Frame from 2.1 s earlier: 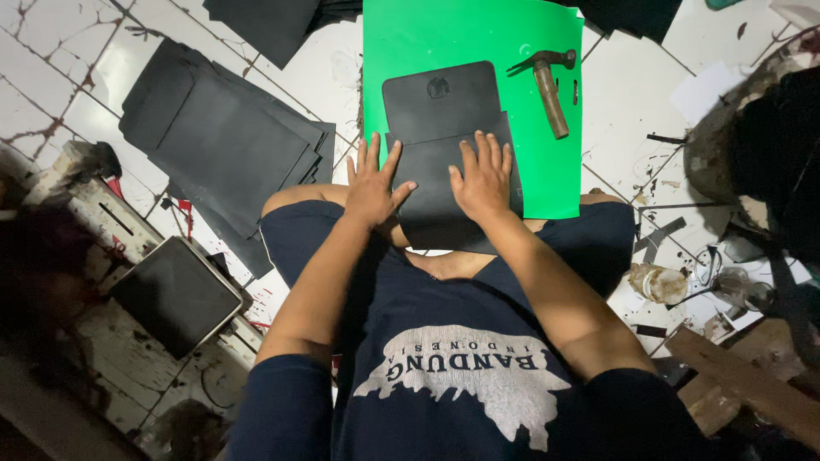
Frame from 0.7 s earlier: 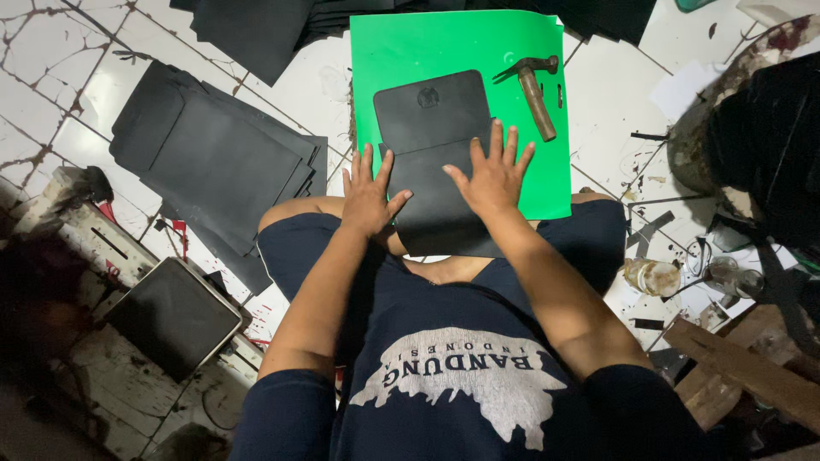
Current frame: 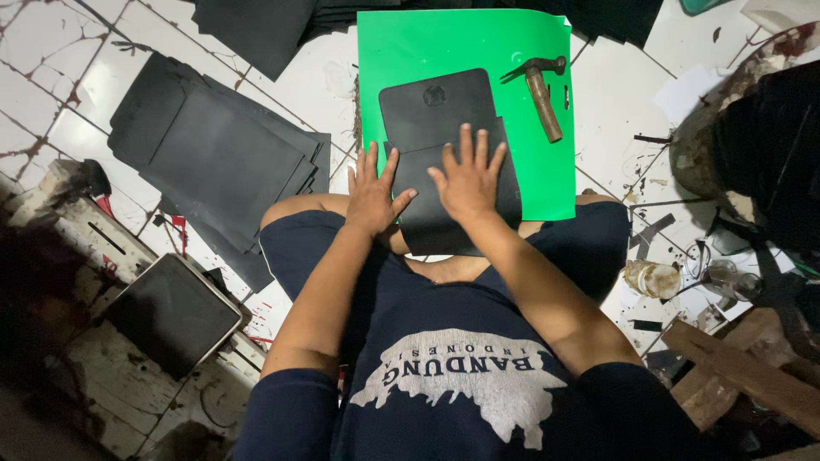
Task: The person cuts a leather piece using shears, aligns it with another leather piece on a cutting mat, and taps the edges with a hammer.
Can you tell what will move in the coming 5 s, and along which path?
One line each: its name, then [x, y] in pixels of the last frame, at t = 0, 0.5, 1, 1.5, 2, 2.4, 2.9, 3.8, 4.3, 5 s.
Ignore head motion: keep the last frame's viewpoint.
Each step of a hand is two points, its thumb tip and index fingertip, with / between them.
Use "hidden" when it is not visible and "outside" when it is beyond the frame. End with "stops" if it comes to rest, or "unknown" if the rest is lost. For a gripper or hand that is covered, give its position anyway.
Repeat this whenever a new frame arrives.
black leather panel with attached embossed flap: [443, 161] [443, 161] [452, 168] [429, 172] [267, 133] [194, 150] [201, 139] [205, 155] stops
left hand: [418, 200]/[398, 157] [417, 195]/[385, 153] [412, 155]/[387, 144] [411, 146]/[398, 121] [204, 123]/[178, 99] [200, 167]/[214, 190] [237, 188]/[243, 203] [246, 198]/[215, 200] [303, 205]/[288, 198] [328, 99]/[305, 75]
right hand: [431, 177]/[447, 154] [486, 204]/[494, 179] [558, 222]/[577, 205] [554, 218]/[569, 205] [552, 217]/[563, 202] [549, 214]/[562, 201] [548, 210]/[560, 199] [551, 215]/[563, 205] [530, 205]/[544, 189] [439, 146]/[455, 106]

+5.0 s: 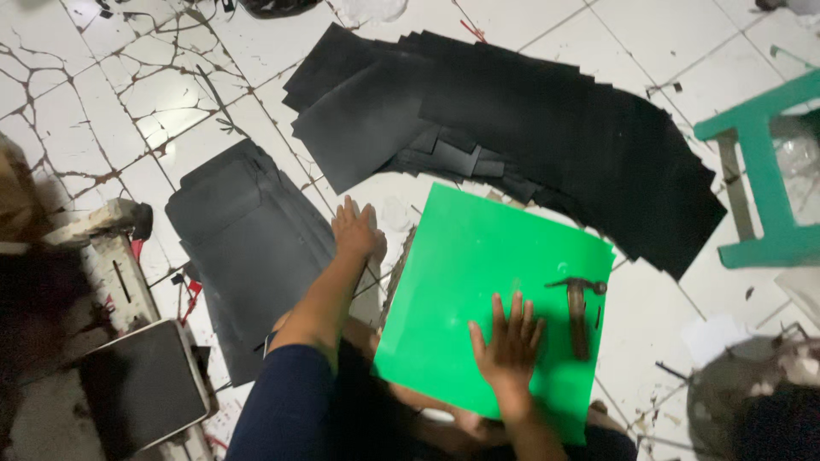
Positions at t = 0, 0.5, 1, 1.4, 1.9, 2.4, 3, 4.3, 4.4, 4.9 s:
rectangular black leather panel: [361, 124] [361, 124] [385, 150] [419, 259] [446, 331] [455, 327] [471, 354] [471, 374] [475, 377] [482, 380]
left hand: [383, 237]/[371, 210] [362, 193]/[357, 176] [359, 214]/[371, 200] [465, 336]/[484, 313] [501, 434]/[499, 410] [444, 400]/[441, 349] [445, 420]/[444, 371] [433, 424]/[440, 383] [435, 425]/[443, 383] [433, 419]/[440, 377]
right hand: [472, 331]/[499, 304] [475, 329]/[500, 303] [471, 333]/[498, 303] [520, 339]/[513, 326] [516, 383]/[520, 360] [505, 391]/[517, 367] [518, 425]/[528, 401] [509, 455]/[518, 429] [514, 453]/[517, 436] outside

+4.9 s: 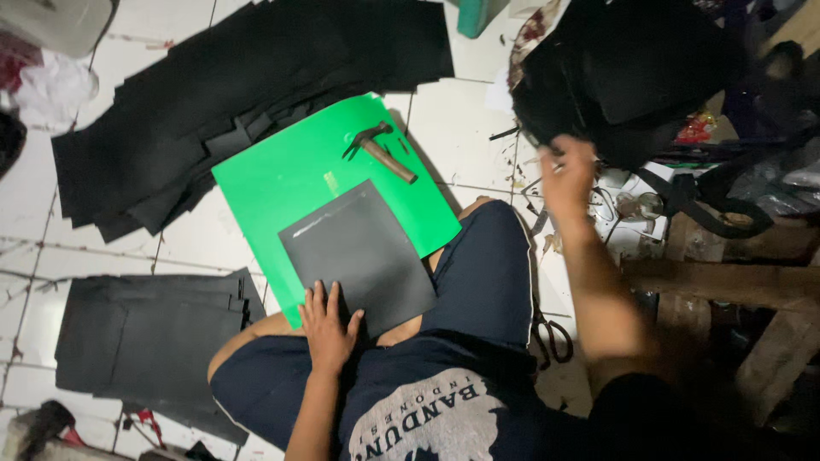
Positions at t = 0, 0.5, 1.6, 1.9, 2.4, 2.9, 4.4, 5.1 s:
rounded black leather flap with embossed logo: hidden [622, 85] [360, 280] [359, 264] [375, 274] [370, 281] [390, 221] [425, 243]
left hand: [364, 320]/[337, 290] [364, 320]/[337, 290] [342, 310]/[345, 301] [343, 302]/[341, 305] [341, 305]/[308, 276] [326, 288]/[295, 273] [345, 300]/[323, 286] [395, 328]/[382, 315]
right hand: [541, 158]/[553, 149] [613, 110]/[625, 116] [418, 281]/[392, 273] [418, 255]/[404, 230] [407, 266]/[394, 252] [407, 277]/[398, 267] [428, 240]/[421, 216] [443, 255]/[441, 232]

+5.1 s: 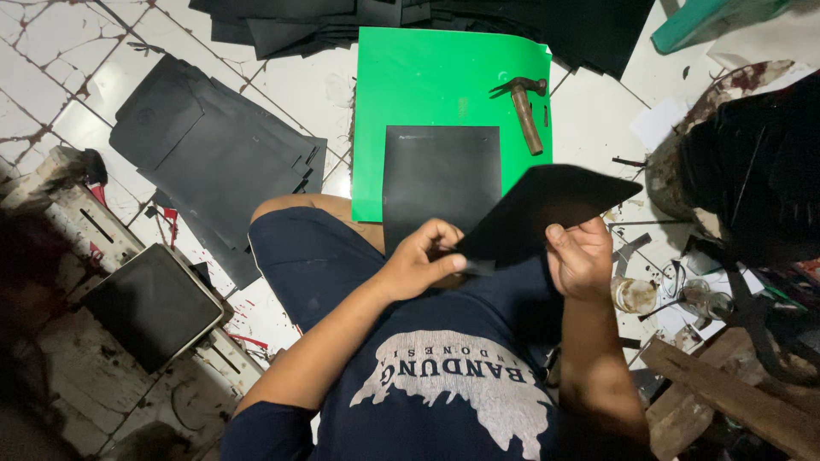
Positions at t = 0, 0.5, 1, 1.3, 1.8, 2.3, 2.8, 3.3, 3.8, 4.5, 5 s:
rounded black leather flap with embossed logo: [545, 211] [465, 251] [448, 211] [450, 184] [449, 125] [446, 110] stops
left hand: [464, 268]/[457, 250] [435, 253]/[435, 243] [392, 214]/[393, 209] [395, 190]/[395, 186] [403, 132]/[398, 132] [400, 125]/[395, 122] [398, 124]/[393, 120] [396, 128]/[392, 123] stops
right hand: [552, 232]/[566, 210] [496, 263]/[487, 248] [501, 242]/[500, 214] [495, 205]/[501, 185] [494, 131]/[499, 124] [488, 119]/[495, 109] stops

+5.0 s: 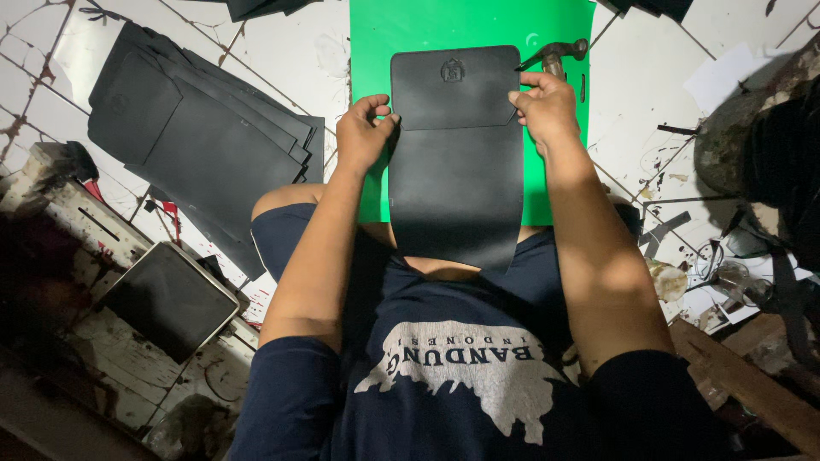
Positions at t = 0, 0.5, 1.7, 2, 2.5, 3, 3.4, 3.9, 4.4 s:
claw hammer with wooden handle: [553, 68] [553, 68] [553, 68] [553, 68] [553, 68] [553, 68] [553, 68] [557, 74] [584, 77]
left hand: [399, 118]/[391, 99] [405, 128]/[396, 101] [403, 131]/[403, 105] [433, 157]/[445, 133] [504, 181]/[495, 128] [497, 189]/[493, 133] [477, 189]/[455, 136] [451, 186]/[422, 138] [451, 186]/[422, 138]
right hand: [508, 95]/[517, 79] [509, 95]/[516, 78] [506, 94]/[516, 89] [506, 92]/[515, 88] [507, 90]/[515, 87] [504, 143]/[491, 126] [500, 156]/[492, 128] [555, 122]/[579, 94] [575, 101]/[591, 103]

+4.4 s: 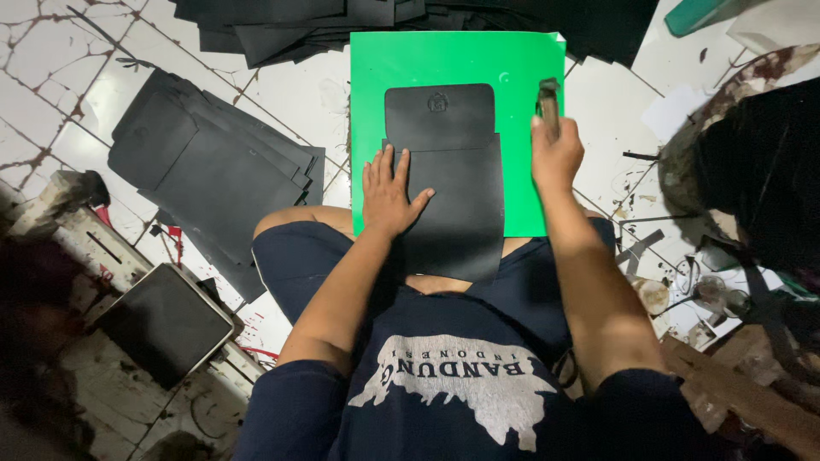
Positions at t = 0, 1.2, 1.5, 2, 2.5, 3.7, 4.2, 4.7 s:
claw hammer with wooden handle: [550, 113] [483, 135] [462, 134] [455, 136] [431, 148] [491, 149] [537, 168] [522, 175]
left hand: [435, 200]/[408, 158] [415, 200]/[390, 154] [416, 200]/[389, 154] [423, 206]/[387, 158] [422, 208]/[388, 164] [423, 206]/[389, 162] [395, 204]/[364, 179] [399, 219]/[391, 216]
right hand: [538, 122]/[552, 125] [459, 162]/[483, 164] [439, 161]/[463, 161] [430, 157]/[452, 157] [411, 168]/[434, 164] [479, 165]/[499, 169] [533, 181]/[542, 182] [518, 192]/[519, 191]

